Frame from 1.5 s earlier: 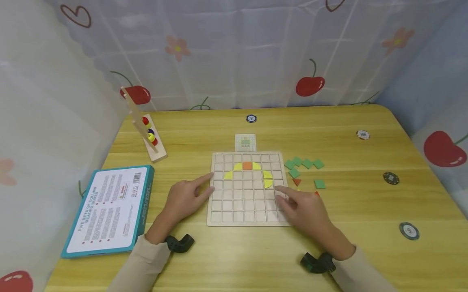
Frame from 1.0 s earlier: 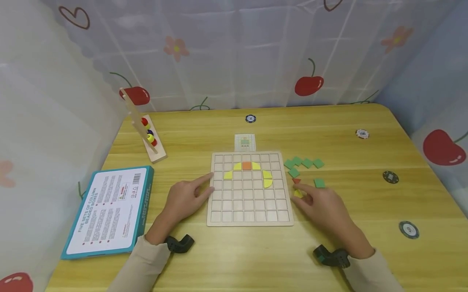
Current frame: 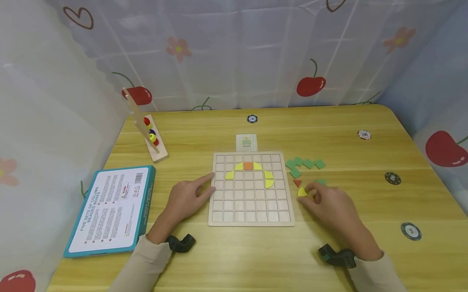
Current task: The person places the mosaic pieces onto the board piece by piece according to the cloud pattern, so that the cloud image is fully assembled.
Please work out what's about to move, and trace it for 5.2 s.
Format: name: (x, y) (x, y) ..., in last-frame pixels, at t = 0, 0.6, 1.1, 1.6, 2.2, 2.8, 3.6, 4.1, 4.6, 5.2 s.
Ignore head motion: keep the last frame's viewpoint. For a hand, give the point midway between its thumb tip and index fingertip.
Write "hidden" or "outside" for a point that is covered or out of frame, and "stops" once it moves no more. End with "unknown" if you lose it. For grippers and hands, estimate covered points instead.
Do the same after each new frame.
yellow quarter-circle tile: (302, 192) (298, 190) (242, 189) (229, 184) stops
green square tile: (322, 182) (322, 182) (322, 182) (322, 182) (322, 182) (322, 182) (320, 184) (317, 179) (259, 182) (240, 175)
right hand: (305, 195) (301, 191) (247, 190) (232, 184) (234, 184) (277, 196) (325, 185) (320, 182) (265, 183) (245, 176)

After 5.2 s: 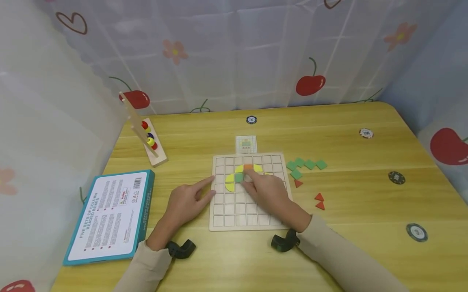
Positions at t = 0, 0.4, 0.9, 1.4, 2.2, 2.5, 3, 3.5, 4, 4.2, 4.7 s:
green square tile: (296, 174) (296, 174) (296, 174) (296, 175) (298, 171) (296, 173) (265, 182) (248, 179) stops
right hand: (245, 178) (244, 180) (254, 190) (298, 178) (302, 175) (298, 175) (267, 182) (250, 180) (251, 180) (251, 180) (257, 176)

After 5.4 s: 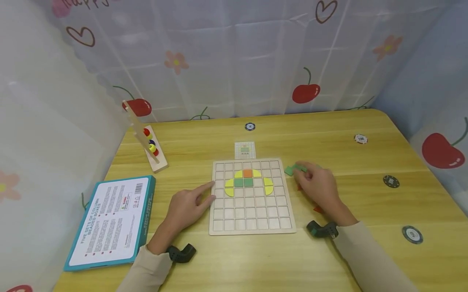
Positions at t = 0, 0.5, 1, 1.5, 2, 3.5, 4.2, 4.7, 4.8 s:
green square tile: (290, 171) (289, 170) (290, 171) (290, 172) (290, 172) (257, 181) stops
right hand: (297, 167) (292, 170) (291, 171) (292, 171) (292, 171) (260, 182) (267, 181) (300, 165) (303, 165)

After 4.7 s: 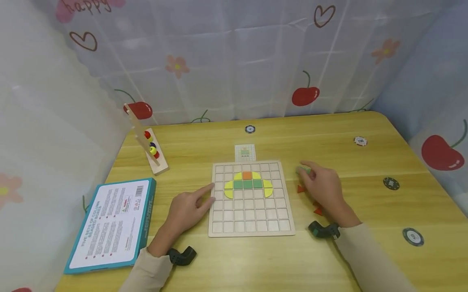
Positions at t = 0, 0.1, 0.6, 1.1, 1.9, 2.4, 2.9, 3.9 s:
green square tile: (301, 170) (300, 170) (301, 170) (279, 178) (259, 192) stops
right hand: (300, 167) (302, 167) (301, 170) (280, 179) (258, 193) (261, 194) (301, 173) (310, 173)

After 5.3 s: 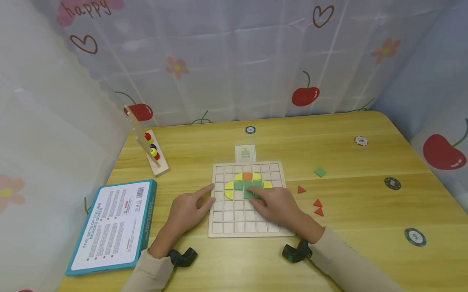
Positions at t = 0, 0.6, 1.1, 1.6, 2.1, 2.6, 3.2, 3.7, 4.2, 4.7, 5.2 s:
green square tile: (320, 172) (320, 172) (320, 172) (320, 172) (320, 172) (307, 173) (252, 193) (241, 195) stops
right hand: (250, 196) (253, 196) (283, 187) (323, 172) (324, 174) (308, 176) (256, 195) (244, 196) (245, 199) (277, 199) (302, 189)

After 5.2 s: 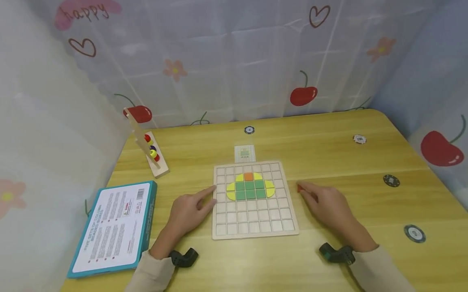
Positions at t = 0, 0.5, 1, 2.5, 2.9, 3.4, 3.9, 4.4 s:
red triangle tile: (299, 188) (299, 189) (279, 196) (241, 207) stops
right hand: (301, 188) (301, 190) (281, 198) (242, 207) (260, 206) (308, 195) (318, 201) (318, 197)

